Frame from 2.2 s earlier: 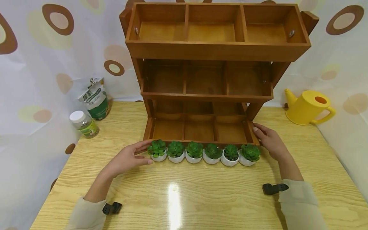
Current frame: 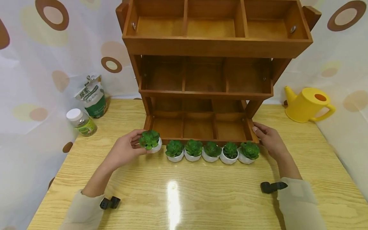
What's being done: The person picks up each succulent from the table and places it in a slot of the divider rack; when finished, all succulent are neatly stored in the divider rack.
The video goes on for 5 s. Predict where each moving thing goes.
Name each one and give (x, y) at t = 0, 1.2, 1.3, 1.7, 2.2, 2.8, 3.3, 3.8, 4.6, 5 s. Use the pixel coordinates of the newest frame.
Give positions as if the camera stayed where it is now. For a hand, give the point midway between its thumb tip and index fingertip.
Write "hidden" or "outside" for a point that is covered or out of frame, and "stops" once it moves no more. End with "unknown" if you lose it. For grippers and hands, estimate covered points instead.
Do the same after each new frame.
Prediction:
green succulent in white pot: (151, 142) (156, 119) (157, 119) (161, 117) (167, 118) (170, 122) stops
left hand: (153, 140) (158, 118) (159, 118) (164, 117) (169, 118) (173, 120) (173, 120) (173, 121) (169, 119) (169, 130)

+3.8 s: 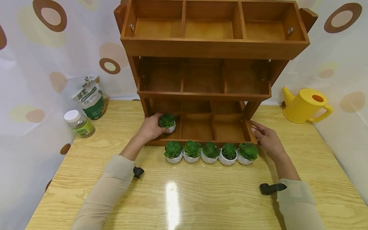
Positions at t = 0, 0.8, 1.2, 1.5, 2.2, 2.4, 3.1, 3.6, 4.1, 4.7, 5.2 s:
green succulent in white pot: (174, 152) (174, 152) (174, 152) (174, 152) (174, 152) (174, 152) (173, 152) (174, 154) (171, 153) (175, 142) (182, 130)
left hand: (171, 122) (168, 120) (168, 131) (169, 141) (171, 148) (173, 150) (177, 149) (178, 151) (176, 151) (178, 139) (185, 129)

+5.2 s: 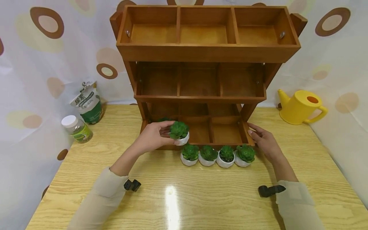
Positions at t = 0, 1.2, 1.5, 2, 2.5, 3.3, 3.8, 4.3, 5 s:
green succulent in white pot: (179, 133) (194, 123) (197, 124) (199, 125) (200, 127) (198, 128) stops
left hand: (183, 132) (196, 122) (198, 123) (201, 124) (202, 126) (200, 126) (197, 123) (193, 127) (186, 142)

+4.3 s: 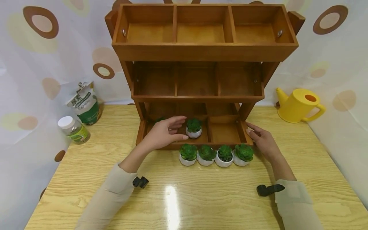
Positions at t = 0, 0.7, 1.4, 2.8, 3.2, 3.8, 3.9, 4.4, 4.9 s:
green succulent in white pot: (188, 155) (188, 155) (188, 155) (188, 157) (188, 154) (190, 143) (192, 141) (199, 132) (207, 127)
left hand: (191, 126) (185, 142) (187, 152) (193, 155) (193, 152) (193, 141) (195, 138) (201, 130) (210, 126)

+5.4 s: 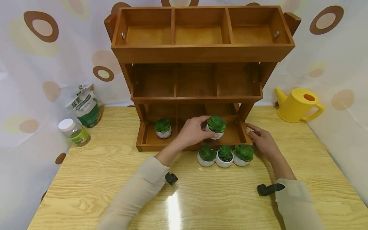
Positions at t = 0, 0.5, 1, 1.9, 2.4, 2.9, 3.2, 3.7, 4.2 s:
green succulent in white pot: (216, 127) (222, 127) (227, 127) (229, 131) (231, 133) (229, 132) (227, 132) stops
left hand: (219, 126) (224, 125) (229, 125) (231, 131) (232, 132) (231, 130) (229, 129) (226, 126) (218, 125)

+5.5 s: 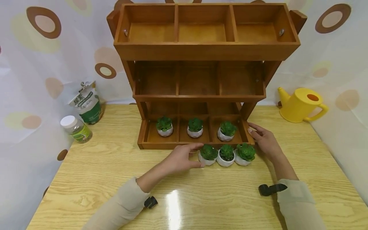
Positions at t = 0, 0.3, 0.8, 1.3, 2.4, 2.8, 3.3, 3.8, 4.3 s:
dark green succulent in white pot: (208, 155) (208, 155) (208, 156) (208, 157) (202, 145) (193, 133) (171, 101) (156, 80) (157, 76)
left hand: (207, 153) (207, 152) (209, 152) (212, 154) (206, 143) (198, 133) (178, 102) (165, 82) (164, 78)

